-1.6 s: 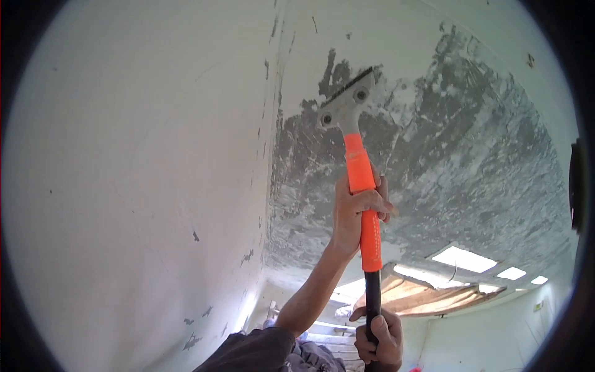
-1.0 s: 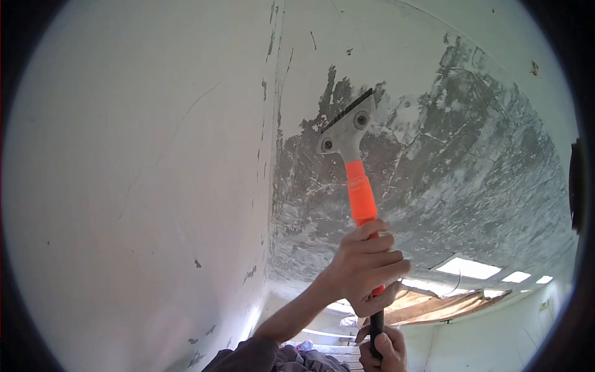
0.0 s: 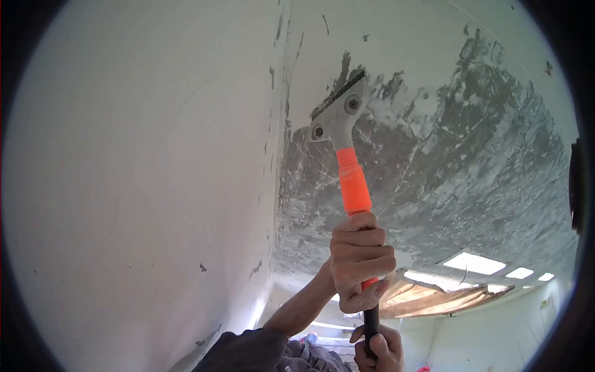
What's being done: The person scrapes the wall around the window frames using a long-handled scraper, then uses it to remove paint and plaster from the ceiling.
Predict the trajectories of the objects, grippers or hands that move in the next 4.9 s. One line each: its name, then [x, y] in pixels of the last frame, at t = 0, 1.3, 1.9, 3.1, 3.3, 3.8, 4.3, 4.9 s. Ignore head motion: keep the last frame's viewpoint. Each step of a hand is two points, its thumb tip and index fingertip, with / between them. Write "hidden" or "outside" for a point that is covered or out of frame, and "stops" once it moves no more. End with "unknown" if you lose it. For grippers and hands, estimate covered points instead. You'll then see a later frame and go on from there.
long scraper with orange and black handle: [358, 209] [345, 223] [339, 183] [327, 205] [328, 230] [332, 220] [336, 204] [334, 201]
left hand: [382, 285]/[377, 270] [371, 288]/[356, 280] [370, 260]/[356, 252] [353, 273]/[340, 263] [351, 290]/[340, 282] [353, 281]/[342, 272] [362, 271]/[348, 261] [364, 264]/[346, 257]
right hand: [381, 331]/[355, 338] [365, 334]/[342, 342] [371, 317]/[343, 328] [355, 327]/[336, 333] [352, 335]/[334, 340] [356, 333]/[337, 339] [361, 328]/[340, 335] [363, 326]/[340, 333]

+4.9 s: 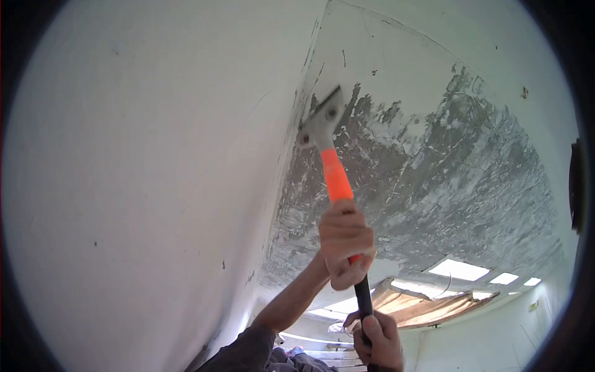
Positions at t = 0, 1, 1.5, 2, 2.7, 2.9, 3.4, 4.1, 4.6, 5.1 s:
long scraper with orange and black handle: [343, 205] [348, 210] [347, 213] [345, 216] [327, 208] [327, 200] [354, 239] [364, 228] [363, 209] [367, 195]
left hand: [373, 252]/[355, 250] [370, 268]/[356, 259] [373, 265]/[351, 262] [370, 275]/[355, 267] [343, 269]/[332, 256] [348, 262]/[332, 252] [380, 288]/[359, 281] [380, 278]/[371, 270] [396, 264]/[373, 254] [397, 262]/[380, 255]
right hand: [370, 313]/[348, 324] [366, 321]/[346, 328] [363, 322]/[341, 329] [358, 323]/[337, 329] [327, 314]/[308, 315] [327, 313]/[311, 310] [351, 331]/[332, 334] [364, 323]/[345, 328] [363, 316]/[343, 321] [376, 314]/[355, 323]

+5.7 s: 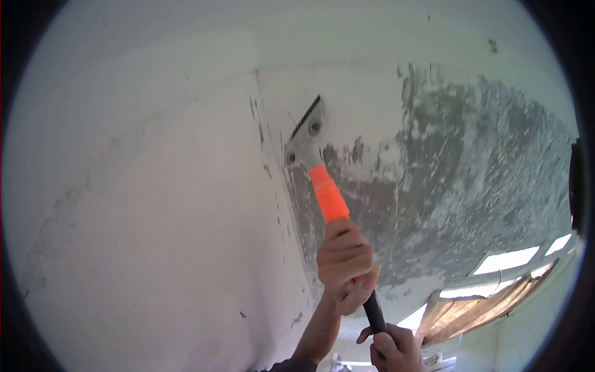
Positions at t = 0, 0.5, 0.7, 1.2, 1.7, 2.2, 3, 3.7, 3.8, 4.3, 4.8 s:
long scraper with orange and black handle: [337, 219] [331, 223] [335, 230] [328, 225] [330, 235] [325, 220] [385, 274] [434, 241] [436, 238] [427, 259] [428, 257]
left hand: [382, 274]/[360, 274] [378, 277]/[355, 277] [375, 281]/[358, 282] [364, 284]/[353, 279] [366, 286]/[354, 282] [369, 278]/[348, 273] [412, 319]/[405, 313] [457, 294]/[451, 294] [459, 291]/[453, 291] [451, 305]/[443, 300] [459, 302]/[444, 301]
right hand: [380, 329]/[363, 340] [377, 330]/[364, 338] [377, 336]/[362, 348] [372, 333]/[357, 344] [374, 341]/[363, 346] [373, 335]/[365, 343] [400, 362]/[386, 371] [443, 339]/[418, 355] [447, 338]/[420, 354] [443, 346]/[421, 359] [446, 348]/[424, 359]

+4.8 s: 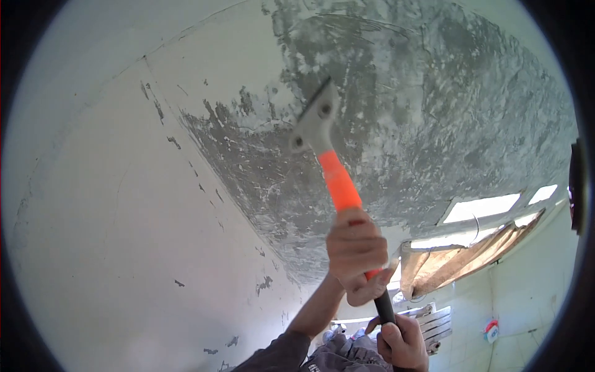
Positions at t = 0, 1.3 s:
long scraper with orange and black handle: [350, 208] [350, 192]
left hand: [390, 266]/[373, 263] [407, 262]/[379, 258]

